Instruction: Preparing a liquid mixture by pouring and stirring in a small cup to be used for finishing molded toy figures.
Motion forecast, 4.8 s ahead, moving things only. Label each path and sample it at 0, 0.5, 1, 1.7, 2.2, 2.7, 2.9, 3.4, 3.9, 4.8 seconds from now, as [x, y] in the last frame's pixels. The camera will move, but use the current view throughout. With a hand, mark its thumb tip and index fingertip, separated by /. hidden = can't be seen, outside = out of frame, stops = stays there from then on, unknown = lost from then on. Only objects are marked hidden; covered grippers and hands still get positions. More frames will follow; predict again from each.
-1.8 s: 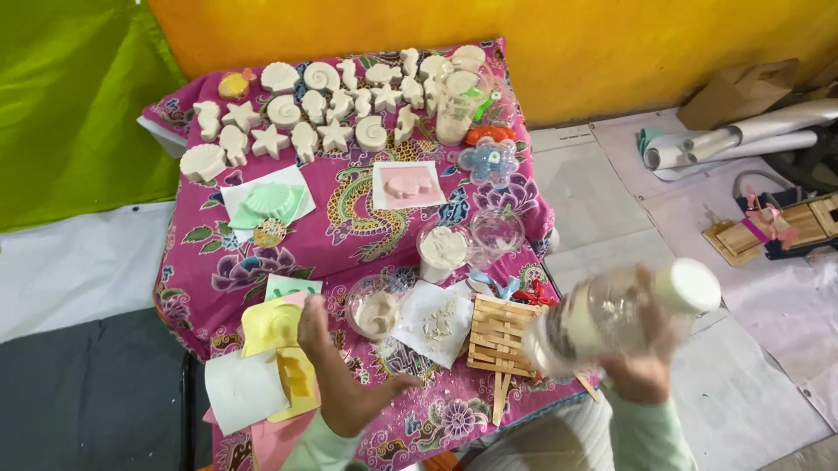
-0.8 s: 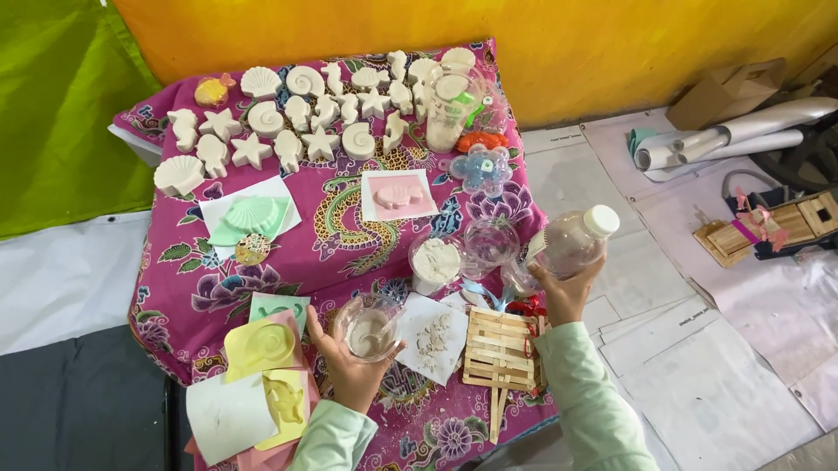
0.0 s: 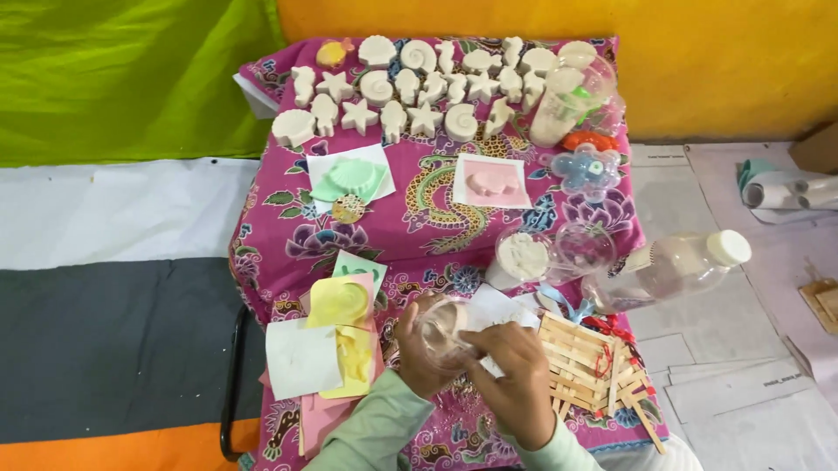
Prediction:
small clear mixing cup with beige mixture: [444, 330] [442, 333] [455, 337] [457, 337] [457, 341] [457, 336] [456, 336] [457, 341] stops
small stirring stick: [448, 332] [442, 340] [455, 338] [456, 340] [451, 334] [450, 341] [457, 340] [456, 345] stops
left hand: [441, 325]/[430, 302] [471, 352]/[413, 305] [483, 349]/[428, 305] [483, 351]/[431, 306] [474, 341]/[432, 308] [480, 351]/[432, 305] [482, 354]/[433, 302] [482, 350]/[432, 308] [484, 350]/[435, 314] [480, 351]/[440, 314]
right hand: [464, 358]/[461, 335] [456, 360]/[445, 355] [469, 345]/[463, 339] [470, 352]/[462, 345] [464, 350]/[455, 343] [459, 350]/[451, 347] [469, 339]/[464, 340] [472, 356]/[461, 353] [469, 361]/[459, 359] [467, 368]/[459, 366]

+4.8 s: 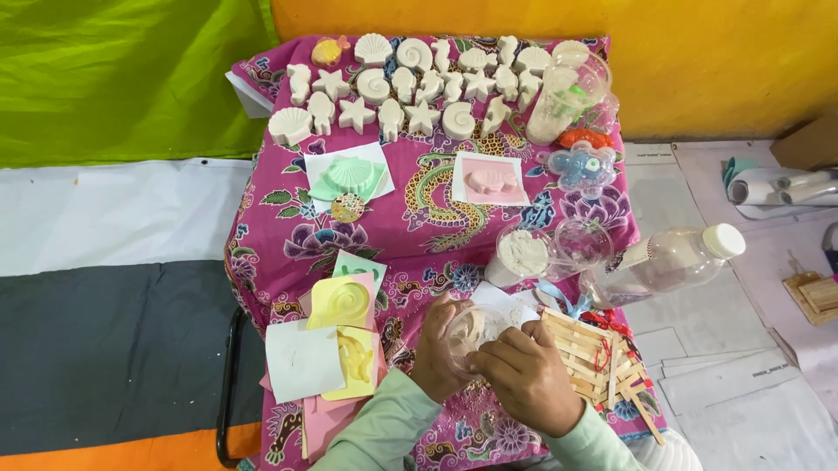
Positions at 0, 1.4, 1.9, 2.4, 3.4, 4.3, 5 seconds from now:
left hand: [490, 346]/[452, 309] [492, 350]/[446, 295] [496, 360]/[448, 300] [494, 359]/[446, 305] [494, 360]/[460, 312] [500, 360]/[458, 298] [492, 368]/[471, 294]
right hand: [480, 362]/[473, 360] [483, 354]/[472, 348] [486, 346]/[481, 345] [487, 355]/[485, 355] [483, 357]/[476, 357] [483, 331]/[480, 330] [471, 330]/[479, 330]

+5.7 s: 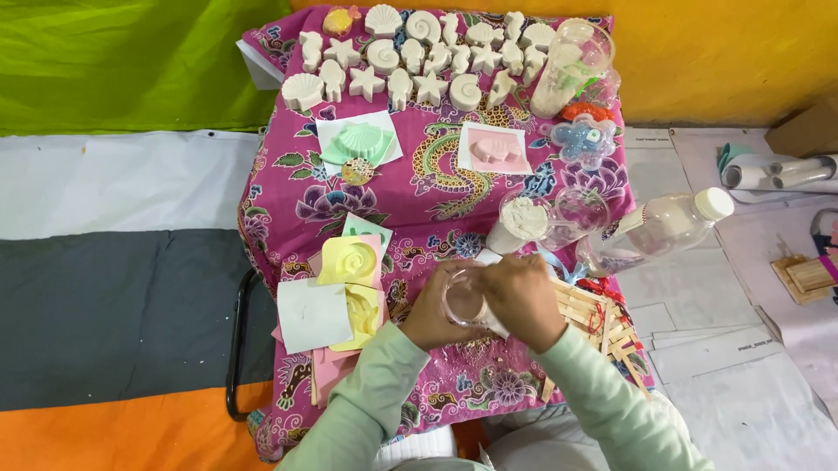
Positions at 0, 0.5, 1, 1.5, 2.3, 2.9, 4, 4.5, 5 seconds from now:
small clear mixing cup with beige mixture: [467, 297] [477, 325] [486, 330] [479, 312] [464, 283] [458, 285] [459, 283] [465, 285] [469, 288]
small stirring stick: [471, 285] [473, 324] [490, 322] [479, 310] [468, 271] [461, 274] [459, 277] [473, 270] [472, 277]
left hand: [490, 335]/[472, 264] [488, 360]/[484, 294] [497, 362]/[493, 305] [495, 343]/[475, 282] [484, 313]/[463, 256] [480, 309]/[458, 254] [478, 313]/[459, 256] [484, 315]/[465, 261] [486, 318]/[466, 262]
right hand: [480, 285]/[480, 288] [500, 347]/[480, 331] [500, 320]/[500, 321] [492, 320]/[486, 313] [483, 273]/[473, 269] [476, 274]/[466, 269] [473, 290]/[464, 284] [489, 278]/[482, 273] [480, 277]/[477, 274]

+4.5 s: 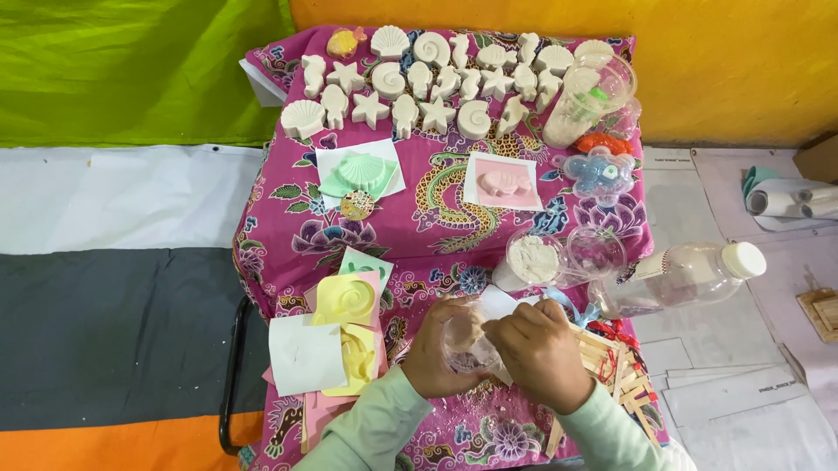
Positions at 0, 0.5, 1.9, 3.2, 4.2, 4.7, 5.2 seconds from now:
small clear mixing cup with beige mixture: [467, 340] [472, 342] [468, 339] [475, 346] [465, 339] [460, 333] [457, 325]
small stirring stick: [477, 326] [476, 333] [464, 336] [476, 331] [467, 336] [464, 330] [460, 331]
left hand: [487, 373]/[469, 315] [490, 375]/[470, 315] [485, 365]/[467, 310] [497, 378]/[481, 323] [492, 360]/[457, 308] [486, 359]/[453, 299] [489, 348]/[448, 289]
right hand: [494, 336]/[486, 331] [484, 333]/[481, 329] [472, 346]/[466, 346] [485, 336]/[486, 340] [476, 340]/[473, 343] [467, 327]/[469, 328] [470, 324]/[469, 325]

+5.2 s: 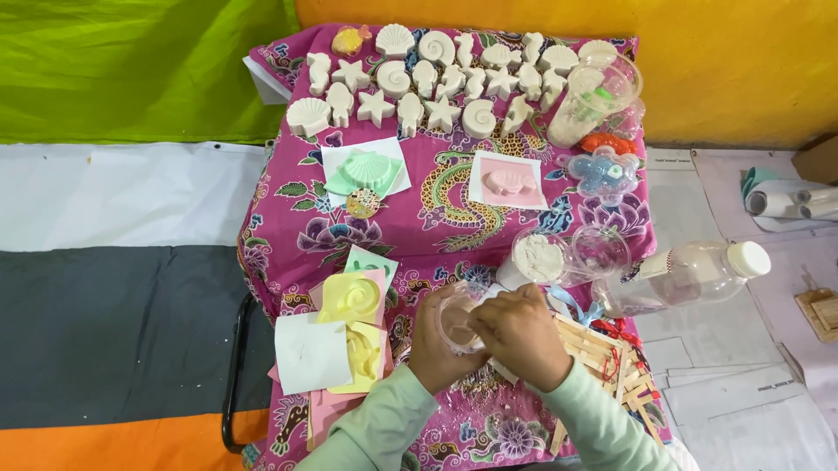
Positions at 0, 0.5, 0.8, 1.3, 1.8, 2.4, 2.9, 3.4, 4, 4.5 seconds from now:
small clear mixing cup with beige mixture: [461, 321] [465, 321] [464, 321] [466, 322] [464, 321] [478, 331] stops
small stirring stick: [465, 327] [463, 315] [466, 316] [476, 320] [461, 322] [477, 334] [467, 339] [485, 344] [492, 330] [483, 335]
left hand: [493, 344]/[452, 285] [495, 345]/[454, 284] [496, 346]/[455, 283] [496, 347]/[454, 284] [494, 346]/[455, 283] [491, 371]/[476, 294] [482, 367]/[474, 300] [485, 370]/[475, 301] stops
right hand: [475, 320]/[474, 321] [470, 314]/[472, 314] [476, 313]/[475, 315] [480, 305]/[479, 306] [471, 323]/[471, 321] [488, 342]/[485, 337] [486, 357]/[476, 356] [501, 349]/[495, 349] [508, 334]/[502, 324] [491, 337]/[487, 335]

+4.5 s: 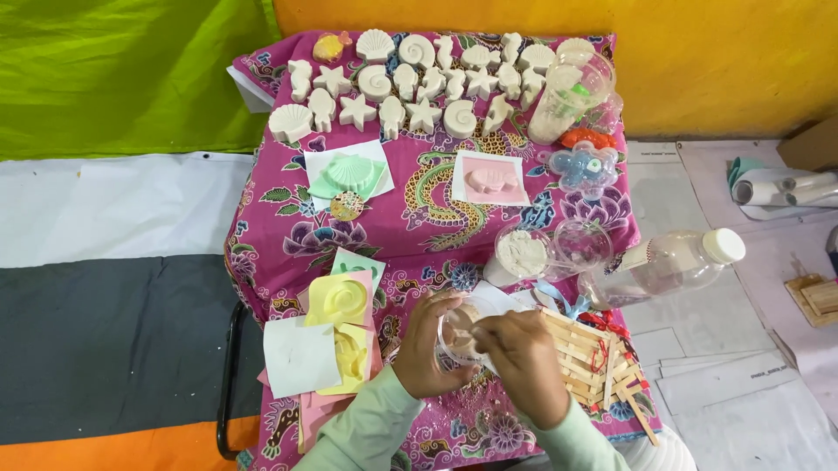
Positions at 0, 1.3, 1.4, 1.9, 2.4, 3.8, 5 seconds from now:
small stirring stick: [467, 332] [496, 339] [478, 325] [466, 317] [462, 334] [468, 331] [474, 332]
left hand: [476, 365]/[459, 300] [480, 371]/[464, 305] [476, 371]/[464, 304] [473, 368]/[464, 303] [475, 373]/[467, 305] [466, 358]/[469, 286] [466, 356]/[479, 278]
right hand: [475, 334]/[472, 332] [515, 346]/[509, 337] [501, 347]/[496, 337] [499, 337]/[478, 320] [488, 355]/[470, 339] [490, 338]/[480, 334] [482, 336]/[494, 334]

